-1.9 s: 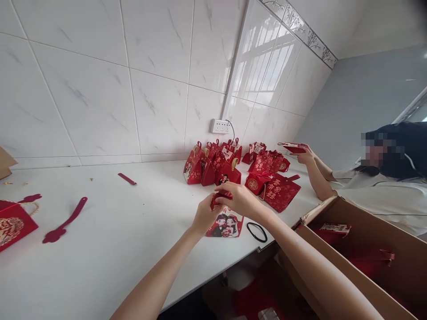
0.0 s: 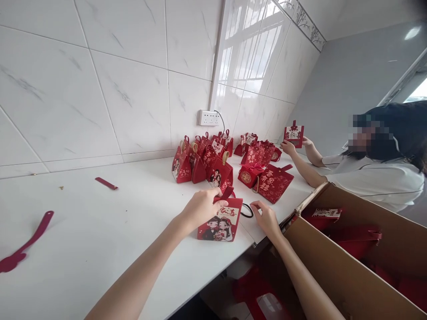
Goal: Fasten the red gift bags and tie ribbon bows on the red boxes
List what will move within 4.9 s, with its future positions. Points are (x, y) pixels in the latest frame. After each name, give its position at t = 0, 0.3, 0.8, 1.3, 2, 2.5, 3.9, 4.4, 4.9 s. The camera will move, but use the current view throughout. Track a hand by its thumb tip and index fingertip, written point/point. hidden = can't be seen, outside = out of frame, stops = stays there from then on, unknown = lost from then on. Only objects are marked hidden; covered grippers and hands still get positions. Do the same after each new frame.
red gift bag with cartoon couple: (221, 220) (216, 215) (151, 216) (174, 208) (175, 214) (175, 220) stops
left hand: (226, 201)/(222, 204) (220, 194)/(215, 197) (138, 195)/(133, 194) (156, 214)/(150, 197) (154, 211)/(147, 208) (159, 212)/(160, 215) stops
right hand: (251, 205)/(248, 209) (244, 198)/(239, 199) (156, 196)/(156, 197) (172, 196)/(176, 185) (179, 191)/(175, 197) (168, 204)/(176, 202) (165, 204)/(167, 211) stops

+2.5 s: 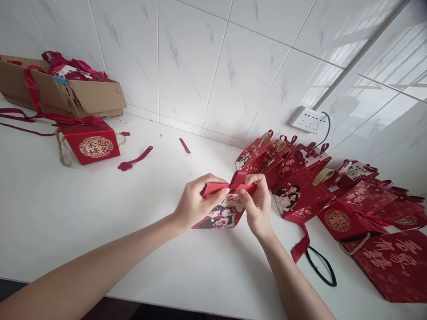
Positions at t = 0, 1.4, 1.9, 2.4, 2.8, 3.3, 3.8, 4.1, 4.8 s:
red gift bag with cartoon couple: (222, 206) (221, 208) (221, 208) (221, 208) (221, 210) (221, 217) (219, 209) stops
left hand: (228, 189)/(226, 193) (228, 190)/(227, 194) (227, 191)/(227, 192) (227, 190)/(227, 192) (229, 192)/(229, 195) (235, 198)/(230, 176) (231, 189)/(223, 191) (229, 190)/(227, 192) (225, 184)/(224, 195)
right hand: (240, 186)/(248, 190) (237, 185)/(234, 193) (237, 185)/(234, 192) (236, 187)/(234, 192) (238, 188)/(236, 196) (231, 189)/(236, 173) (236, 185)/(235, 183) (235, 184)/(233, 186) (237, 183)/(234, 187)

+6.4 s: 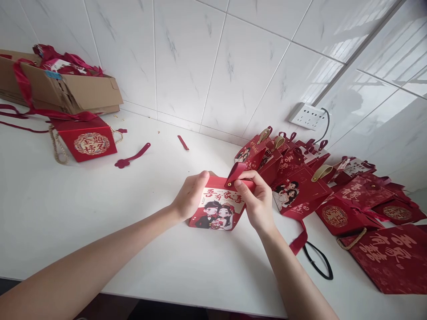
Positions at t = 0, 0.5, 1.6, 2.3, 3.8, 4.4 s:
red gift bag with cartoon couple: (218, 204) (218, 205) (222, 188) (218, 203) (215, 205) (220, 196)
left hand: (214, 171)/(222, 189) (219, 178)/(223, 190) (223, 199)/(231, 174) (224, 186)/(221, 183) (223, 184)/(222, 189) (222, 187)/(228, 181)
right hand: (236, 181)/(237, 183) (231, 183)/(237, 185) (229, 189)/(225, 171) (236, 181)/(238, 179) (233, 183)/(236, 186) (236, 178)/(248, 169)

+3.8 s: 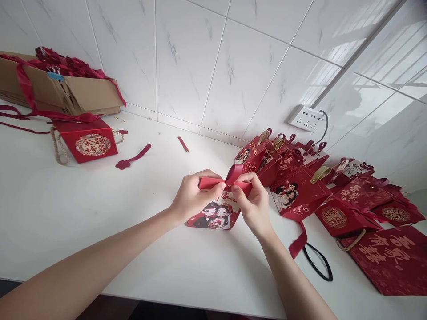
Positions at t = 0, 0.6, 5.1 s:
red gift bag with cartoon couple: (216, 206) (220, 197) hidden
left hand: (224, 185)/(223, 190) (223, 188)/(229, 182) unknown
right hand: (233, 184)/(236, 187) (236, 180)/(248, 170) unknown

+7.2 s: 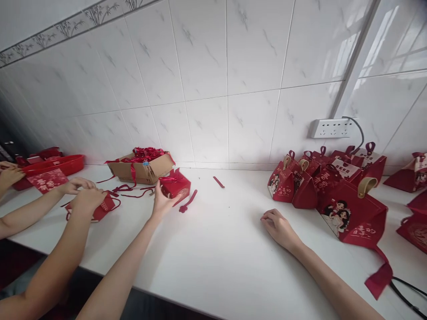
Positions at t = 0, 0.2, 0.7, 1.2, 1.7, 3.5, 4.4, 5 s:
red box with gold rope handles: (175, 186) (231, 191) (268, 200) (262, 229) (258, 223) (249, 210) stops
red satin ribbon: (173, 175) (232, 182) (275, 192) (260, 223) (260, 230) (260, 217) (261, 215) (258, 221)
left hand: (180, 191)/(162, 177) (234, 206)/(214, 182) (258, 245)/(266, 216) (231, 207)/(232, 194) (250, 222)/(250, 205) (253, 221)/(237, 195) (251, 215)/(235, 195) (252, 215)/(235, 196)
right hand: (263, 218)/(262, 223) (259, 218)/(257, 217) (304, 203)/(284, 199) (281, 211)/(266, 208) (276, 243)/(266, 197) (267, 218)/(270, 223) (289, 212)/(292, 217) (304, 199)/(304, 203)

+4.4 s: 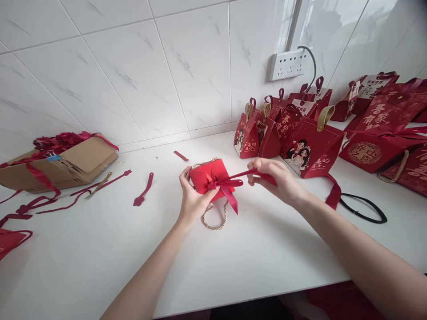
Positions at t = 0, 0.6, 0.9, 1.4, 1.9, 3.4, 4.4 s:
red box with gold rope handles: (210, 180) (210, 182) (219, 185) (216, 179) (218, 179) (236, 203) (237, 244)
red satin ribbon: (225, 183) (226, 190) (229, 187) (229, 193) (226, 190) (241, 199) (198, 194)
left hand: (216, 186)/(194, 169) (217, 186)/(194, 169) (224, 192)/(201, 167) (220, 186)/(204, 185) (213, 187)/(213, 191) (230, 181)/(230, 187) (157, 156)/(174, 166)
right hand: (255, 169)/(259, 175) (269, 149)/(270, 154) (234, 189)/(232, 176) (236, 180)/(238, 186) (238, 178)/(242, 186) (239, 180)/(237, 189) (248, 224)/(244, 223)

